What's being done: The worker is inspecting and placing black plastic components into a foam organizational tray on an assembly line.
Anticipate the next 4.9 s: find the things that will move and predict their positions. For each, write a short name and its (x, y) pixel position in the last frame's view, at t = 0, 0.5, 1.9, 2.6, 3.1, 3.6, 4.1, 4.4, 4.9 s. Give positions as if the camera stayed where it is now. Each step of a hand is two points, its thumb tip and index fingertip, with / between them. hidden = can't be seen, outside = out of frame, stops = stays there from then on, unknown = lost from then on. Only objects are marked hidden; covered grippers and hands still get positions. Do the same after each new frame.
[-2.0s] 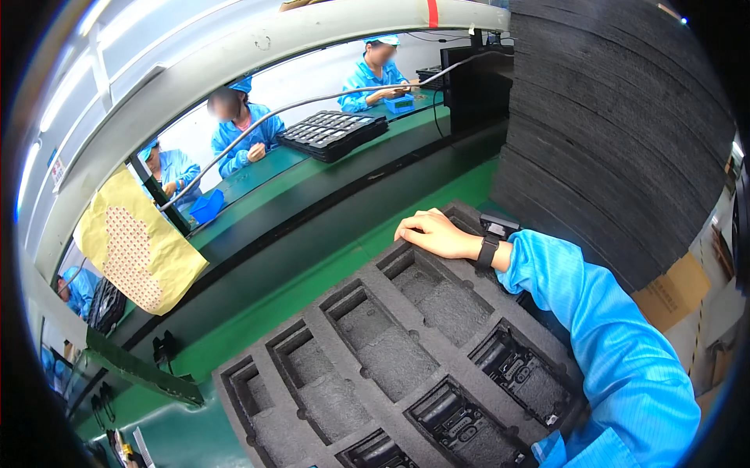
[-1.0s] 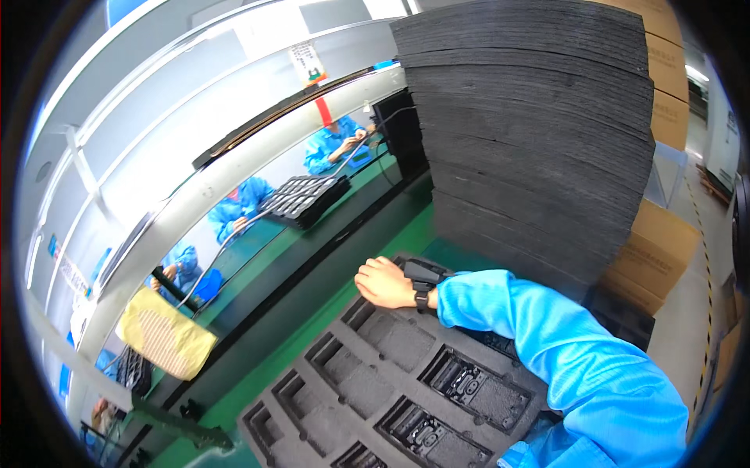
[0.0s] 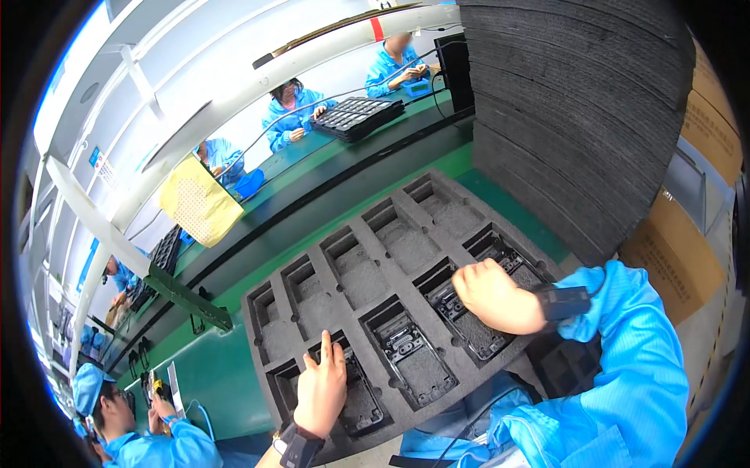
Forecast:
black plastic housing frame: (355, 392) (277, 337) (328, 244) (305, 256) (314, 261) (303, 258) (303, 257) (315, 254) (306, 280)
black plastic housing frame: (466, 318) (464, 290) (357, 219) (346, 224) (350, 229) (347, 227) (371, 221) (355, 226) (354, 233)
left hand: (333, 384)/(332, 350) (256, 336)/(277, 287) (318, 250)/(317, 235) (282, 251)/(294, 236) (313, 252)/(300, 242) (287, 256)/(289, 254) (276, 251)/(289, 243) (300, 252)/(300, 247) (297, 296)/(274, 263)
right hand: (479, 300)/(466, 276) (472, 276)/(471, 255) (362, 220)/(355, 211) (361, 212)/(348, 218) (348, 226)/(334, 229) (357, 211)/(345, 220) (366, 207)/(346, 225) (354, 220)/(341, 236) (356, 263)/(336, 209)

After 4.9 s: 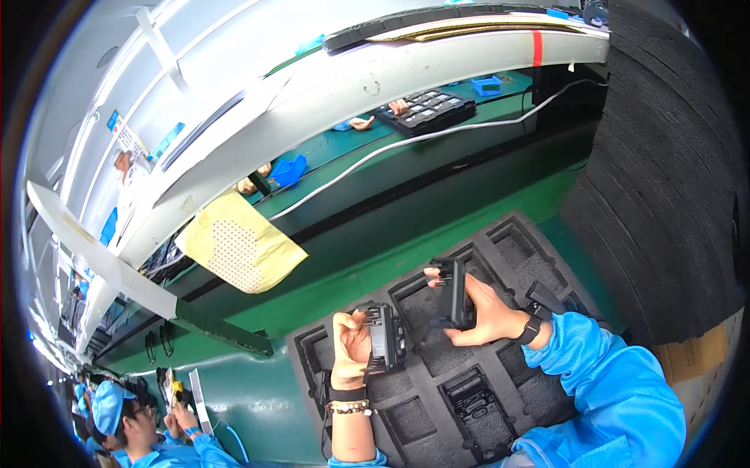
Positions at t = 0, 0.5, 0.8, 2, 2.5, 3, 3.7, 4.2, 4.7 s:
black plastic housing frame: (384, 337) (379, 330) (338, 279) (308, 288) stops
black plastic housing frame: (451, 295) (441, 301) (447, 236) (405, 242) stops
black plastic housing frame: (477, 408) (477, 408) (477, 408) (477, 408) (478, 397) (441, 355) (419, 293) (392, 305) (408, 309)
black plastic housing frame: hidden hidden hidden (571, 331) (571, 331) (579, 332) (589, 251) (459, 272) (456, 276)
left hand: (381, 367)/(350, 321) (374, 369)/(345, 301) (322, 282)/(326, 274) (454, 449)/(463, 437) (467, 401)/(472, 389) (435, 348)/(429, 341) (418, 300)/(412, 287) (370, 308)/(385, 293) (375, 297)/(408, 286)
right hand: (450, 331)/(438, 268) (443, 340)/(427, 280) (450, 226)/(436, 235) (576, 338)/(576, 299) (601, 334)/(599, 305) (596, 331)/(598, 305) (600, 253)/(588, 214) (464, 279)/(444, 251) (473, 260)/(442, 262)

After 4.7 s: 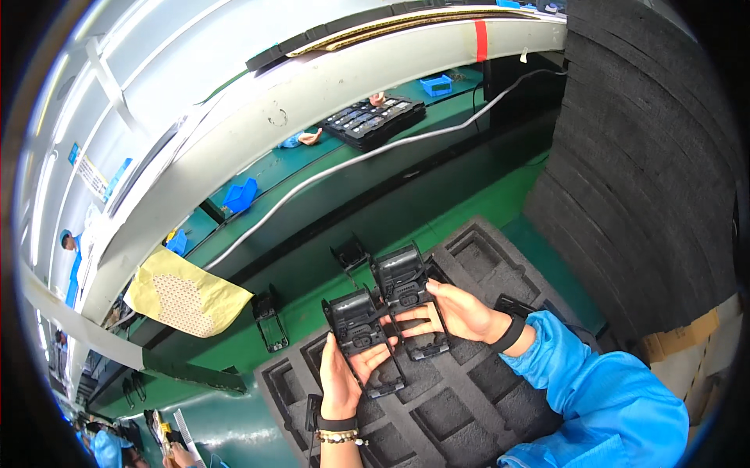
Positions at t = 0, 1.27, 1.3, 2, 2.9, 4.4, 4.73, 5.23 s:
black plastic housing frame: (364, 340) (377, 346) (377, 346) (348, 326) (352, 335) (351, 337) (275, 310) (253, 332)
black plastic housing frame: (410, 301) (419, 322) (419, 322) (414, 289) (431, 292) (419, 284) (427, 228) (425, 211)
left hand: (329, 331)/(364, 314) (394, 352)/(352, 318) (394, 352)/(353, 318) (336, 333)/(318, 317) (326, 338)/(337, 315) (332, 330)/(333, 321) (252, 310)/(248, 302) (225, 320)/(224, 318)
right hand: (426, 283)/(395, 286) (431, 325)/(395, 297) (431, 323)/(395, 297) (436, 272)/(409, 279) (430, 276)/(403, 291) (428, 275)/(412, 276) (437, 214)/(426, 205) (415, 208)/(414, 206)

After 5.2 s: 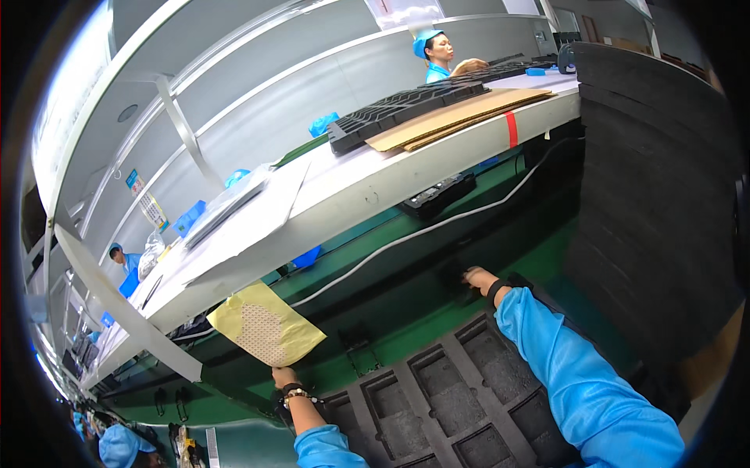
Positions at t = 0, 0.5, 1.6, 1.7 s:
black foam tray with ten pockets: (457, 409) (456, 417) (718, 337) (717, 357)
black plastic housing frame: (304, 378) (281, 395) hidden hidden
black plastic housing frame: (461, 278) (436, 310) hidden hidden
left hand: (271, 372)/(271, 370) (373, 466)/(346, 442) unknown
right hand: (451, 276)/(451, 275) (549, 366)/(541, 337) (623, 449)/(624, 438) (623, 449)/(623, 439)

